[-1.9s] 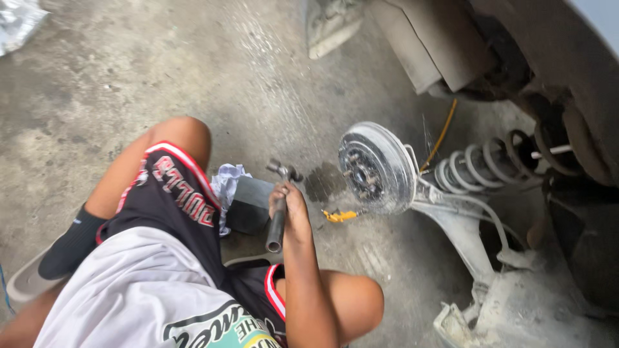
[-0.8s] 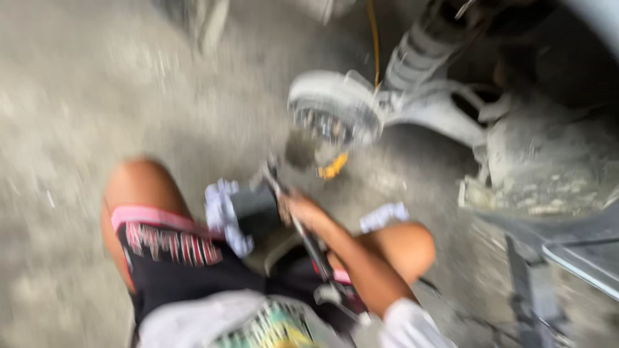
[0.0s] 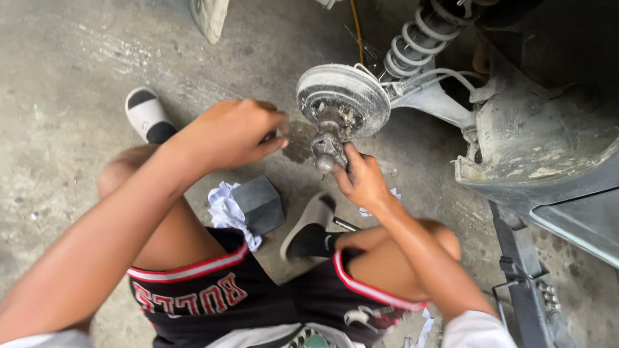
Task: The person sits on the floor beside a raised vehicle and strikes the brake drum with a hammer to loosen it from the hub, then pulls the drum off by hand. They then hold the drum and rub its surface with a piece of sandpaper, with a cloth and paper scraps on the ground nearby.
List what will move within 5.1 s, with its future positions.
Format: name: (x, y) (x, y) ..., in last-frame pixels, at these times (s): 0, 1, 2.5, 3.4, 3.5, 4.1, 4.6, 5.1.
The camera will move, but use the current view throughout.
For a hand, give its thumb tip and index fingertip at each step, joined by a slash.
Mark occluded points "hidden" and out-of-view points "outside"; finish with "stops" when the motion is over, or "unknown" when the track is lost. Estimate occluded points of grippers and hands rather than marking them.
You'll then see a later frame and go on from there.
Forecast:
ball-peen hammer: (339, 160) (373, 157) (363, 179) (376, 174) (381, 165) (380, 159) (376, 182) (380, 165)
left hand: (282, 145)/(279, 132) (318, 96)/(325, 69) (299, 77)/(301, 65) (315, 78)/(309, 55) (318, 76)/(310, 53) (314, 77)/(304, 52) (318, 83)/(322, 65) (338, 79)/(334, 48)
right hand: (335, 162)/(344, 151) (349, 154)/(364, 147) (332, 186)/(352, 173) (346, 167)/(364, 157) (344, 167)/(363, 159) (336, 163)/(355, 155) (340, 194)/(360, 181) (333, 169)/(356, 161)

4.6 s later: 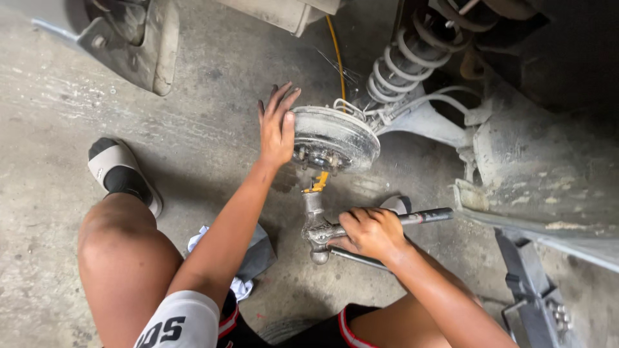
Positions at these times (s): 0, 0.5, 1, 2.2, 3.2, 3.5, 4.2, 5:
ball-peen hammer: (369, 224) (373, 205) (367, 216) (381, 195) (390, 214) (387, 215) (370, 234) (401, 209)
left hand: (293, 116)/(296, 94) (315, 115)/(307, 80) (281, 117)/(282, 91) (298, 109)/(300, 82) (299, 109)/(306, 87) (299, 108)/(306, 86) (278, 116)/(284, 89) (303, 110)/(314, 89)
right hand: (332, 241)/(352, 224) (320, 214)/(345, 201) (325, 221)/(343, 204) (327, 204)/(350, 190) (338, 210)/(361, 197) (337, 211)/(359, 195) (326, 241)/(347, 224) (349, 217)/(375, 208)

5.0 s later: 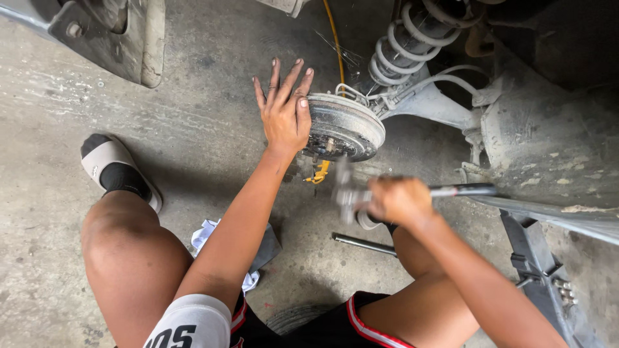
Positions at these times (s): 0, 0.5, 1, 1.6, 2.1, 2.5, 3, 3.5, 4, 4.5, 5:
ball-peen hammer: (406, 194) (408, 208) (415, 190) (401, 228) (401, 194) (402, 194) (408, 221) (395, 211) (406, 201) (395, 239) (413, 212)
left hand: (302, 96)/(312, 72) (298, 95)/(307, 70) (298, 97)/(304, 71) (299, 108)/(297, 87) (303, 103)/(306, 75) (297, 105)/(301, 79) (296, 101)/(291, 75) (305, 88)/(289, 54) (302, 90)/(285, 57) (259, 103)/(243, 91) (303, 85)/(286, 56)
right hand: (354, 205)/(379, 195) (354, 206)/(377, 195) (357, 199)/(382, 192) (351, 233)/(372, 218) (343, 206)/(370, 195) (349, 197)/(372, 186) (355, 228)/(376, 213) (342, 221)/(366, 205) (349, 202)/(374, 192) (342, 249)/(361, 231) (356, 209)/(377, 198)

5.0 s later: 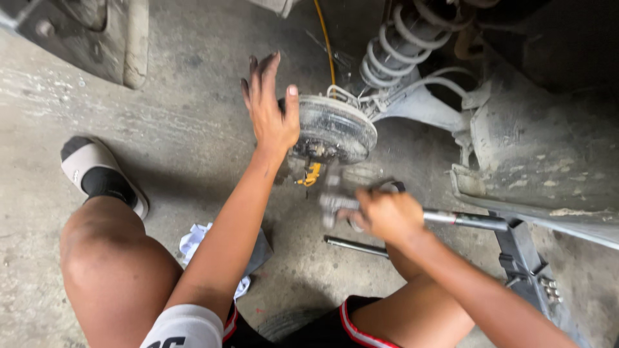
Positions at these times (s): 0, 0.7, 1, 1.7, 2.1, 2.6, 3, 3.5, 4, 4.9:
ball-peen hammer: (404, 213) (404, 215) (391, 252) (406, 194) (363, 219) (323, 237) (310, 234) stops
round metal brake drum: (328, 130) (327, 129) (320, 129) (324, 130) (313, 129) (304, 129) (307, 124) (309, 125) (309, 123) (304, 127)
left hand: (293, 86)/(276, 56) (285, 89)/(268, 60) (250, 98)/(255, 79) (333, 127)/(323, 92) (274, 109)/(255, 99) (249, 132)/(273, 132) (252, 134)/(280, 124) (255, 124)/(286, 114) (256, 125)/(283, 129) (239, 127)/(232, 131)
right hand: (348, 211)/(369, 199) (347, 221)/(370, 207) (338, 268)/(359, 247) (345, 204)/(369, 193) (325, 205)/(340, 206) (319, 211)/(323, 214) (358, 138)/(369, 127) (333, 130)/(335, 126) (329, 136)/(329, 126) (201, 204)/(199, 160)

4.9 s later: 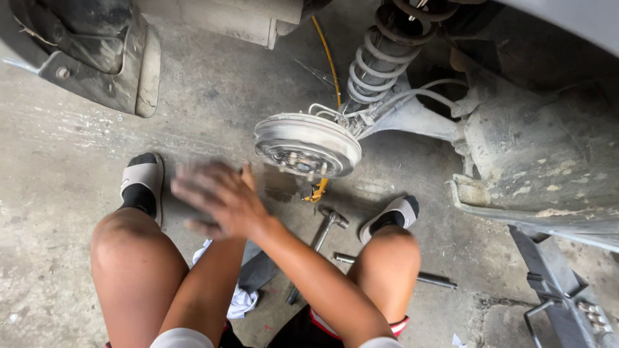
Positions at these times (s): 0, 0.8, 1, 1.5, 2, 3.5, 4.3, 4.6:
ball-peen hammer: (317, 244) (315, 251) (323, 245) (382, 221) (373, 208) (372, 229) (340, 224) (351, 198)
left hand: (246, 148)/(242, 152) (283, 148)/(277, 113) (283, 147)/(277, 115) (287, 146)/(280, 115) (285, 147)/(283, 108) (295, 138)/(294, 111) (283, 138)/(285, 110) (284, 127)/(289, 110)
right hand: (198, 215)/(194, 175) (310, 234)/(325, 235) (324, 214)/(322, 224) (371, 212)/(373, 203) (341, 204)/(348, 190) (339, 233)/(341, 213) (296, 229)/(313, 215) (298, 203)/(319, 195)

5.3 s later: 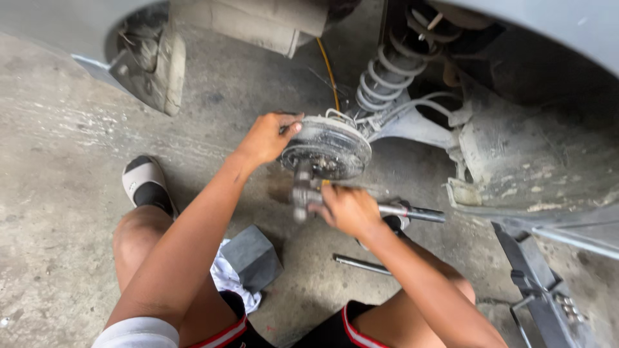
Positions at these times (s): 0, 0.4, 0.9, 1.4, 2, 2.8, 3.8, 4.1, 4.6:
ball-peen hammer: (360, 206) (349, 215) (358, 203) (350, 242) (384, 202) (363, 213) (327, 247) (297, 234) (287, 223)
round metal brake drum: (325, 149) (324, 148) (323, 150) (325, 151) (322, 150) (315, 150) (310, 150) (314, 150) (318, 151)
left hand: (298, 126)/(301, 115) (296, 127)/(298, 116) (297, 130)/(297, 116) (300, 136)/(296, 117) (297, 136)/(292, 118) (287, 133)/(283, 143) (280, 144)/(260, 144) (297, 145)/(265, 126) (296, 149)/(269, 127)
right hand: (313, 205)/(329, 189) (306, 219)/(325, 205) (309, 198)/(328, 190) (310, 248)/(322, 235) (354, 200)/(357, 200) (340, 203)/(342, 200) (337, 226)/(334, 229) (321, 215)/(318, 222) (314, 204)/(310, 204)

